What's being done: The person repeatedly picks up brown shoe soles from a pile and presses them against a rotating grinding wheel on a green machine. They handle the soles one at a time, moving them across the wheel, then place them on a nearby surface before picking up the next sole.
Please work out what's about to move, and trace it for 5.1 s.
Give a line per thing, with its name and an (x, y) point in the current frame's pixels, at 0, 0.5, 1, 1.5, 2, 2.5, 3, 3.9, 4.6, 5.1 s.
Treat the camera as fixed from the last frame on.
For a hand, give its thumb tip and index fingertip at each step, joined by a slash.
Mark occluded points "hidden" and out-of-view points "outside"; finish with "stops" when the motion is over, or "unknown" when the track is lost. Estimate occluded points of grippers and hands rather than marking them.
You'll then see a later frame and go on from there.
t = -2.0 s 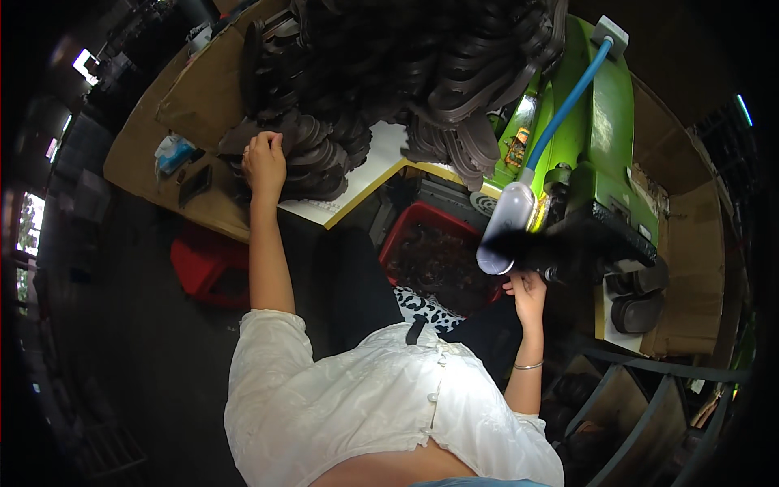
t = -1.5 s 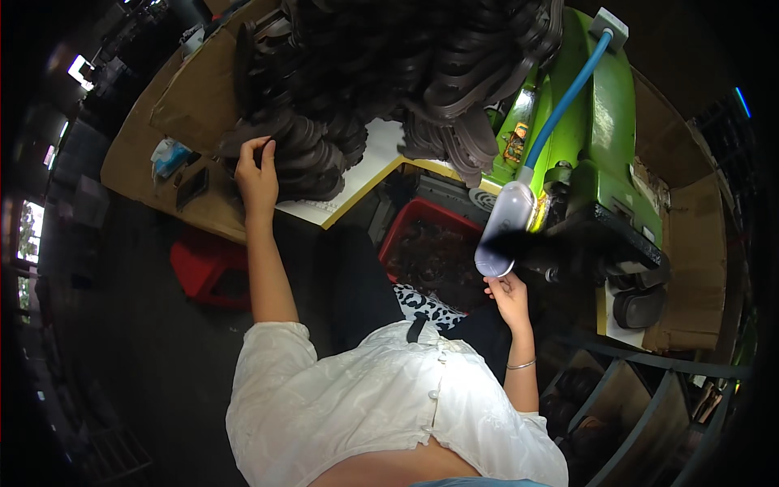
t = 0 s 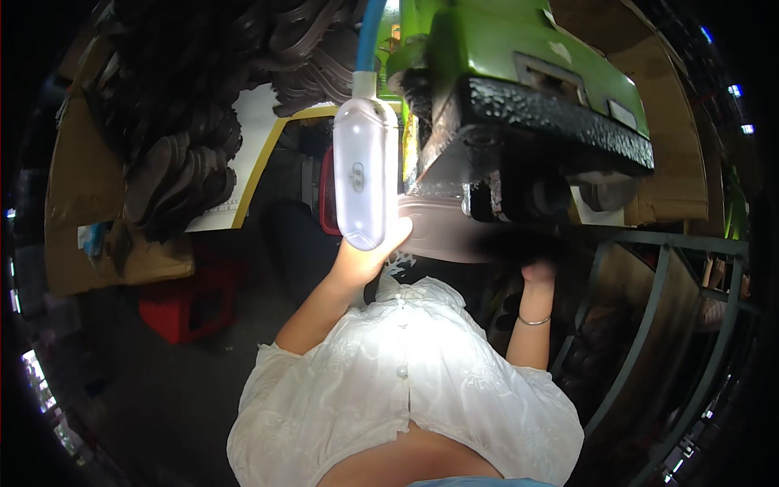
brown shoe sole: (448, 230) (401, 231) (428, 247) (469, 227) (375, 224) (433, 244) (543, 44) hidden hidden hidden
brown shoe sole: (156, 177) (156, 177) (156, 177) (156, 177) (156, 177) (156, 177) (156, 177) (125, 203) (239, 251) (438, 241)
left hand: (400, 223)/(403, 208) (330, 252)/(338, 236) (435, 212)/(431, 196) (400, 221)/(402, 210) (291, 208)/(294, 196) (414, 288)/(413, 274) (390, 247)/(386, 232) (193, 169)/(169, 159) (324, 248)/(227, 236) (444, 211)/(443, 207)
right hand: (534, 237)/(535, 205) (439, 212)/(449, 180) (439, 230)/(430, 199) (558, 193)/(552, 176) (450, 215)/(442, 192) (428, 214)/(427, 202) (544, 116)/(560, 99) (477, 134)/(486, 120) (406, 233)/(414, 202) (391, 291)/(383, 273)

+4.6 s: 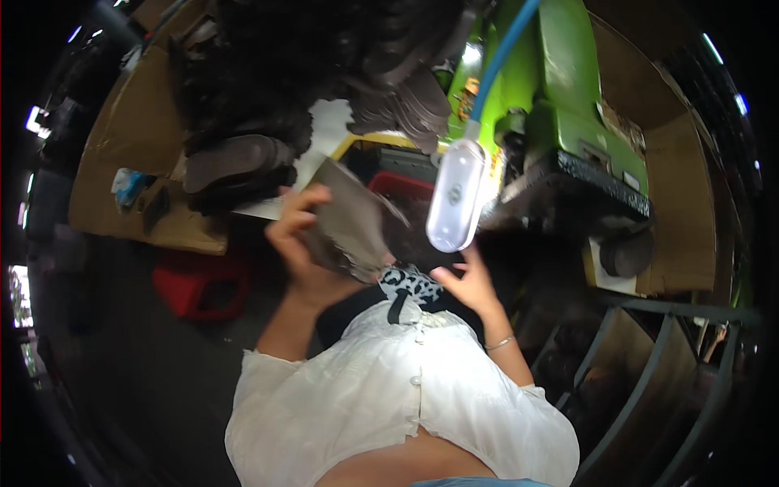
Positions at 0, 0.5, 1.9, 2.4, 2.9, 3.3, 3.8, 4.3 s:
brown shoe sole: (348, 222) (476, 274) (480, 263) (461, 265) (483, 279) (513, 269) (448, 245) (472, 280)
left hand: (386, 253)/(312, 214) (486, 249)/(485, 246) (454, 271)/(455, 260) (423, 251)/(421, 241) (481, 249)/(479, 237) (459, 257)/(462, 241) (351, 222)/(350, 205) (440, 322)/(441, 309)
right hand: (443, 265)/(456, 239) (418, 314)/(413, 298) (515, 247)/(520, 223) (496, 254)/(501, 227) (480, 273)/(477, 243) (575, 268)/(574, 253) (501, 256)/(498, 235) (467, 244)/(468, 229)

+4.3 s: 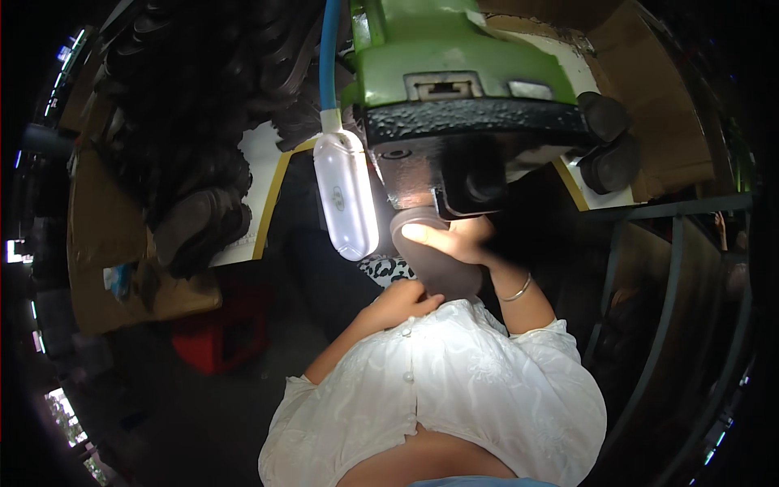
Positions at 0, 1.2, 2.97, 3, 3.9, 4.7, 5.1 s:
brown shoe sole: (183, 224) (221, 212) (402, 246) (404, 248) (459, 239) (408, 254) (582, 134)
left hand: (435, 301)/(434, 286) (268, 224)/(249, 230) (350, 276)/(351, 259) (358, 282)/(359, 265) (418, 246)/(414, 229) (393, 287)/(395, 275) (413, 266)/(406, 253)
right hand: (418, 224)/(415, 206) (441, 213)/(450, 195) (443, 227)/(441, 199) (437, 227)/(436, 199) (527, 241)/(522, 217) (413, 234)/(418, 189) (604, 141)/(614, 125)

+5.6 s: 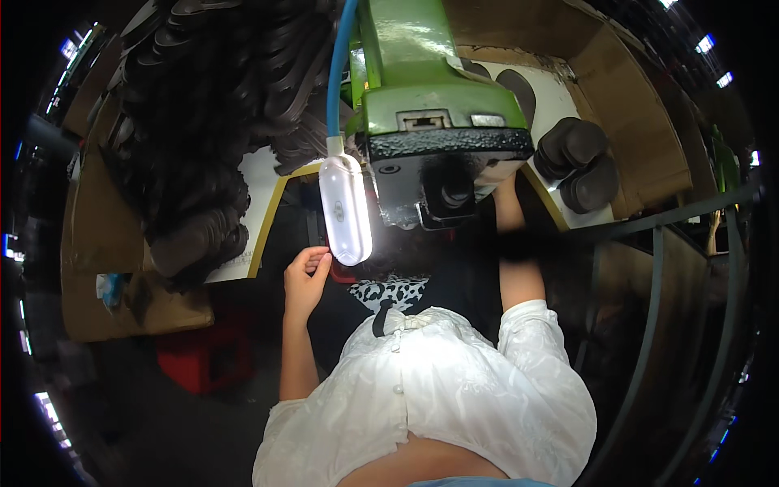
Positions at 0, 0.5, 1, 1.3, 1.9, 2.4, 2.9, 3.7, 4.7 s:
brown shoe sole: (184, 241) (184, 241) (200, 238) (377, 261) (428, 269) (432, 254) (399, 263) (438, 270) (396, 268)
left hand: (328, 257)/(325, 251) (281, 233)/(273, 225) (224, 251)/(210, 233) (390, 273)/(337, 228) (429, 247)/(433, 237) (380, 259)/(380, 240) (344, 292)/(347, 276) (402, 253)/(407, 244) (349, 291)/(357, 279)
right hand: (498, 131)/(518, 134) (473, 132)/(479, 122) (453, 218)/(457, 205) (412, 260)/(411, 225) (409, 321)/(400, 308) (523, 253)/(506, 219) (437, 246)/(431, 211) (486, 289)/(480, 277) (423, 243)/(416, 219)

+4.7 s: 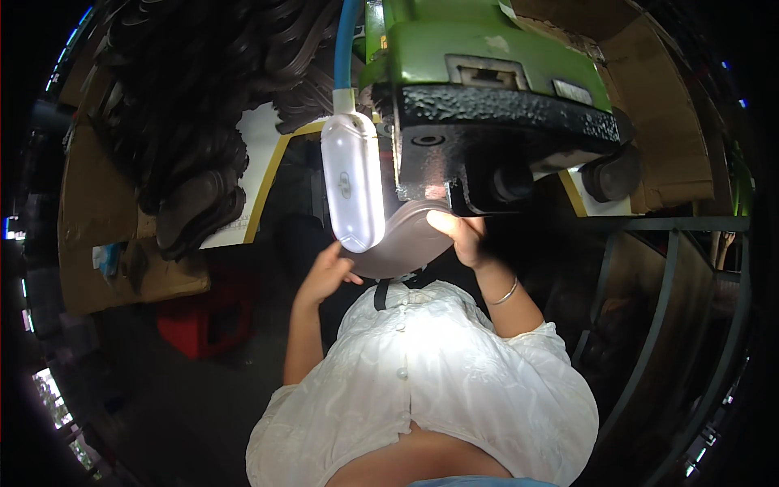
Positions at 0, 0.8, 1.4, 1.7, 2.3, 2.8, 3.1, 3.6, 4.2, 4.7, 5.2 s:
brown shoe sole: (190, 205) (190, 205) (265, 202) (423, 224) (441, 247) (448, 226) (397, 232) (432, 252) (453, 235) (391, 236) (458, 247)
left hand: (351, 260)/(360, 248) (358, 217)/(351, 205) (290, 218)/(268, 210) (417, 260)/(387, 219) (440, 226)/(437, 210) (377, 233)/(376, 212) (321, 235)/(324, 224) (443, 228)/(442, 220) (398, 241)/(394, 213) (328, 251)/(329, 230) (412, 276)/(413, 265)
right hand: (437, 218)/(431, 190) (517, 94)/(527, 75) (425, 218)/(433, 195) (423, 240)/(421, 225) (451, 284)/(449, 264) (545, 191)/(527, 169) (466, 213)/(458, 188) (434, 213)/(441, 184) (537, 224)/(532, 201) (438, 219)/(439, 191) (472, 180)/(472, 168)

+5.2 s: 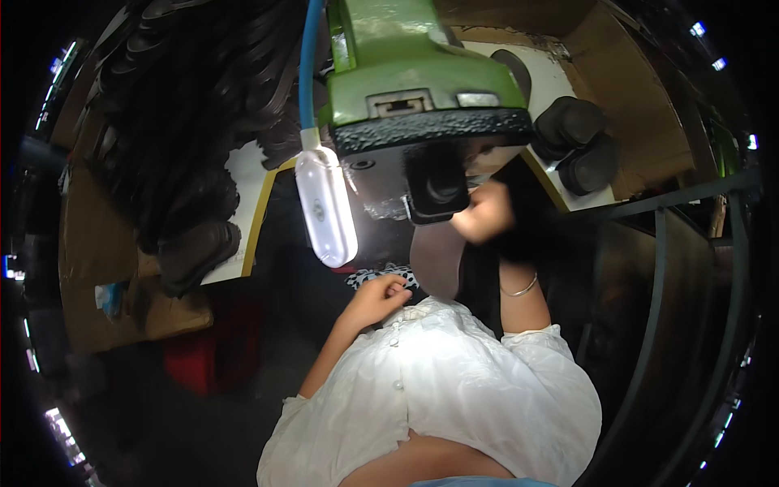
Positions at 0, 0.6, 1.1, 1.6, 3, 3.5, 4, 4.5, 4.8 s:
brown shoe sole: (192, 250) (193, 248) (232, 242) (408, 257) (378, 271) (423, 253) (432, 260) (425, 252) (397, 258)
left hand: (405, 294)/(405, 283) (229, 235)/(209, 233) (266, 244)/(249, 251) (410, 261)/(400, 237) (341, 300)/(343, 287) (409, 259)/(409, 243) (421, 266)/(409, 259) (395, 236)/(386, 225) (374, 253)/(368, 244)
right hand: (446, 194)/(446, 182) (488, 151)/(490, 142) (434, 214)/(438, 196) (419, 287)/(412, 276) (413, 228)/(421, 186) (443, 246)/(433, 223) (565, 177)/(556, 167) (478, 226)/(466, 209) (420, 227)/(417, 206)

